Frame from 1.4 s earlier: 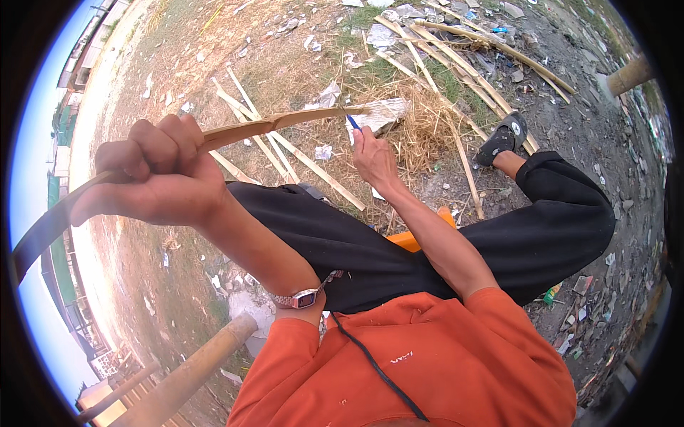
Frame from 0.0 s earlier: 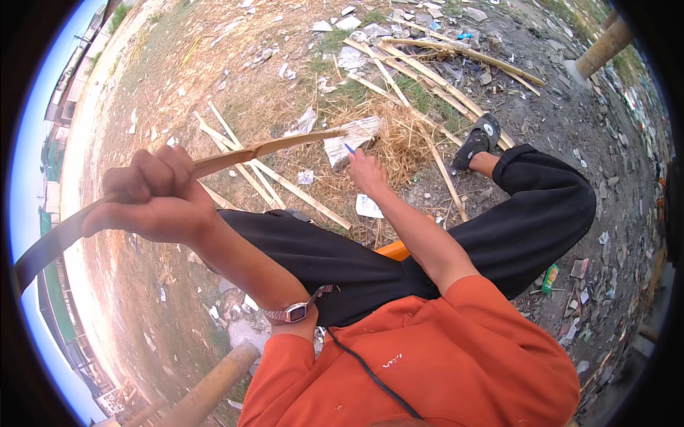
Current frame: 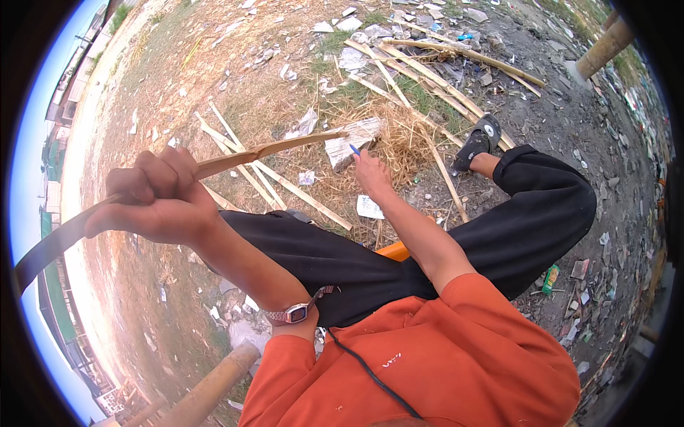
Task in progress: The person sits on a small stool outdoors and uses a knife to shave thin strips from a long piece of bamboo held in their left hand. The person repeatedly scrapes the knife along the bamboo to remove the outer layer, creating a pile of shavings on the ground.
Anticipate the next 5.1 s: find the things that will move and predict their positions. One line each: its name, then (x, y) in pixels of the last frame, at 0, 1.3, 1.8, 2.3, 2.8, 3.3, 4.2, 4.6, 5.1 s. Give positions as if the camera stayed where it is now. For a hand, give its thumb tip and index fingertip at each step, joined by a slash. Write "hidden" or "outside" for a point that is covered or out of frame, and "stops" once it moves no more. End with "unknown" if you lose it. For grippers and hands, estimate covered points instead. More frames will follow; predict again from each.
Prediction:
long split bamboo strip: (227, 162) (205, 166) (211, 181) (212, 179) (217, 175) (227, 172) (221, 167) (215, 164) (228, 164)
blue-handled knife: (354, 149) (325, 150) (298, 168) (314, 168) (302, 166) (318, 166) (333, 149) (320, 153) (359, 146)
left hand: (90, 238)/(145, 199) (88, 237)/(136, 203) (101, 265)/(143, 229) (100, 260)/(143, 229) (100, 265)/(144, 229) (102, 262)/(151, 223) (95, 239)/(147, 199) (95, 244)/(145, 203) (93, 236)/(151, 194)
right hand: (360, 161)/(366, 162) (335, 155)/(348, 171) (307, 181)/(321, 186) (314, 182)/(325, 188) (314, 184)/(324, 188) (319, 175)/(328, 182) (336, 164)/(342, 174) (324, 171)/(334, 177) (364, 161)/(367, 163)

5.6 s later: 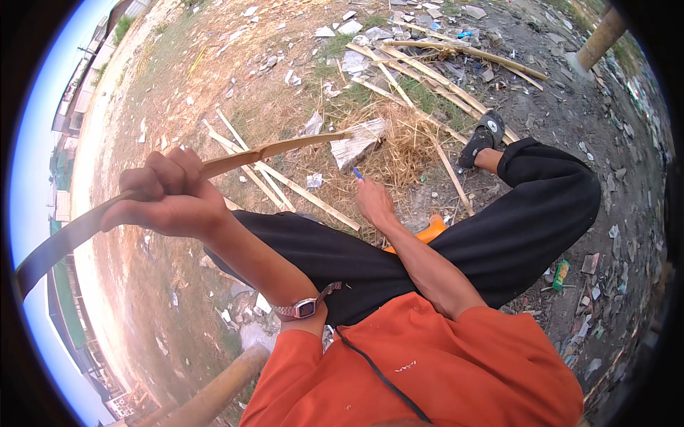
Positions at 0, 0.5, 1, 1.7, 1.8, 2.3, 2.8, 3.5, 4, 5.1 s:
blue-handled knife: (357, 173) (338, 147) (354, 160) (365, 169) (380, 181) (344, 150) (353, 145) (349, 153) (340, 150) (305, 162)
left hand: (103, 230)/(157, 196) (101, 236)/(152, 198) (97, 232)/(152, 201) (96, 224)/(153, 195) (98, 231)/(153, 199) (100, 232)/(156, 201) (99, 220)/(154, 194) (99, 191)/(153, 180) (96, 195)/(148, 190) (110, 244)/(157, 212)
right hand: (360, 178)/(366, 181) (342, 159)/(348, 165) (359, 167)/(364, 174) (365, 176)/(372, 181) (377, 189)/(384, 194) (349, 158)/(357, 165) (362, 157)/(365, 166) (362, 161)/(368, 164) (350, 159)/(354, 162) (320, 172)/(327, 182)

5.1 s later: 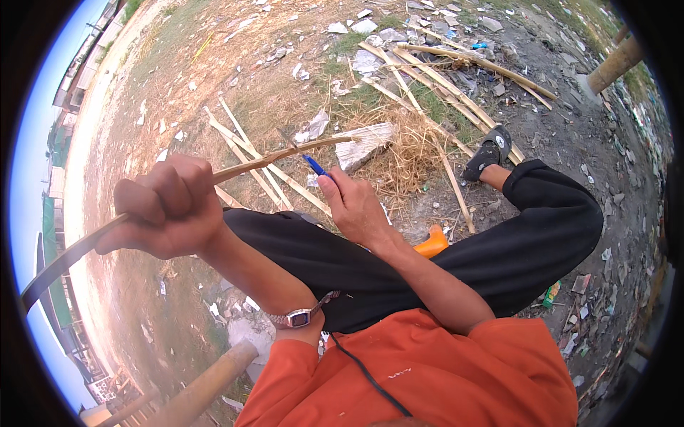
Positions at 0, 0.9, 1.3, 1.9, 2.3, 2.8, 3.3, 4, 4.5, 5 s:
long split bamboo strip: (237, 170) (237, 178) (242, 176) (258, 177) (258, 166) (266, 166) (240, 164) (237, 163) (245, 161) (254, 159)
blue-handled knife: (314, 165) (340, 166) (336, 166) (349, 157) (347, 159) (352, 154) (363, 142) (410, 176) (354, 150) (361, 140)
left hand: (101, 255)/(155, 219) (104, 265)/(157, 233) (107, 266)/(159, 232) (111, 272)/(173, 233) (110, 264)/(169, 224) (109, 271)/(172, 226) (95, 232)/(151, 206) (96, 234)/(151, 206) (92, 233)/(154, 207) (97, 236)/(157, 206)
right hand: (330, 177)/(336, 188) (344, 179)/(352, 184) (345, 176)/(351, 183) (357, 167)/(365, 173) (353, 169)/(357, 176) (355, 166)/(361, 173) (366, 148)/(373, 159) (410, 177)/(417, 184) (357, 155)/(362, 165) (373, 148)/(380, 151)

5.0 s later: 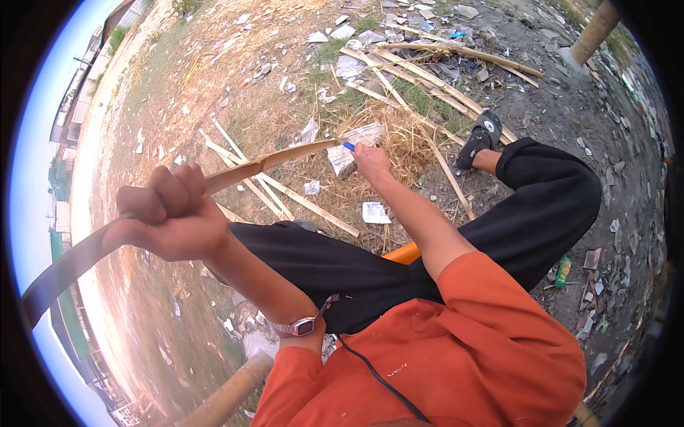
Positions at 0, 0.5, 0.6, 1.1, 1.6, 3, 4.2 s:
long split bamboo strip: (231, 176) (221, 174) (220, 174) (219, 171) (231, 153) (215, 184) (214, 185)
blue-handled knife: (348, 146) (361, 126) (343, 136) (353, 142) (338, 132) (303, 162) (331, 172)
left hand: (105, 253)/(154, 225) (96, 228)/(151, 207) (98, 229)/(151, 208) (94, 232)/(149, 216) (95, 218)/(152, 198) (94, 249)/(137, 213) (105, 256)/(146, 225)
right hand: (361, 152)/(368, 155) (366, 134)/(371, 141) (347, 144)/(354, 147) (363, 146)/(369, 143) (348, 136)/(354, 142) (315, 173)/(323, 175) (336, 181)/(346, 185)

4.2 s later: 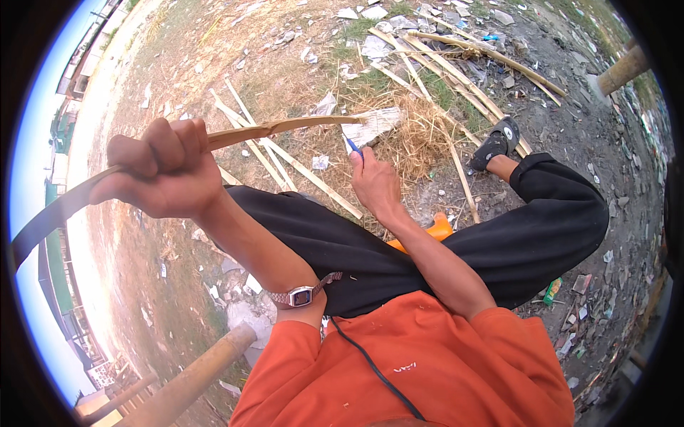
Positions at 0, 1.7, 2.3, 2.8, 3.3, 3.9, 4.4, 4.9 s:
long split bamboo strip: (237, 136) (229, 155) (251, 133) (273, 116) (273, 98) (265, 89) (243, 87) (233, 79)
blue-handled knife: (353, 146) (341, 127) (325, 137) (330, 123) (388, 146) (353, 123) (423, 133) (354, 109)
left hand: (93, 206)/(147, 173) (94, 194)/(151, 172) (95, 169)/(156, 159) (87, 146)/(165, 141) (80, 122)/(157, 108) (91, 73)/(153, 108) (80, 98)/(139, 94) (94, 74)/(153, 60)
right hand: (357, 157)/(366, 162) (348, 143)/(353, 150) (339, 154)/(349, 158) (336, 136)/(345, 139) (388, 155)/(394, 158) (356, 129)/(362, 134) (425, 129)/(432, 127) (357, 116)/(361, 132)

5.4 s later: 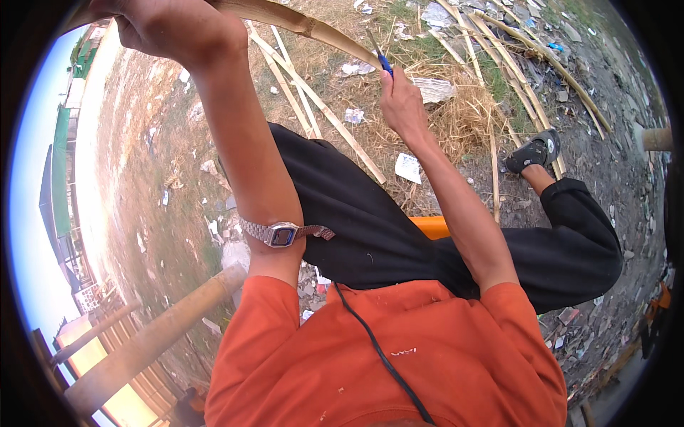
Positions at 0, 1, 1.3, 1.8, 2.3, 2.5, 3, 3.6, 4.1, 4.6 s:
long split bamboo strip: (271, 13) (276, 33) (285, 36) (298, 34) (312, 46) (304, 51) (306, 60) (302, 58) (309, 59) (309, 54)
blue-handled knife: (384, 62) (394, 83) (418, 110) (402, 79) (417, 98) (419, 82) (387, 69) (392, 99) (402, 103) (393, 96)
left hand: (112, 26)/(145, 24) (71, 67)/(152, 41) (62, 78)/(147, 55) (66, 74)/(147, 53) (60, 119)/(152, 75) (63, 131)/(147, 80) (71, 133)/(165, 80) (67, 142)/(157, 94) (66, 138)/(157, 83) (58, 132)/(158, 82)
right hand: (387, 76)/(390, 83) (397, 98)/(404, 104) (418, 117)/(423, 123) (403, 90)/(409, 96) (419, 105)/(417, 114) (422, 90)/(415, 103) (396, 89)/(394, 99) (393, 120)/(400, 127) (400, 112)/(406, 120) (393, 109)/(396, 116)

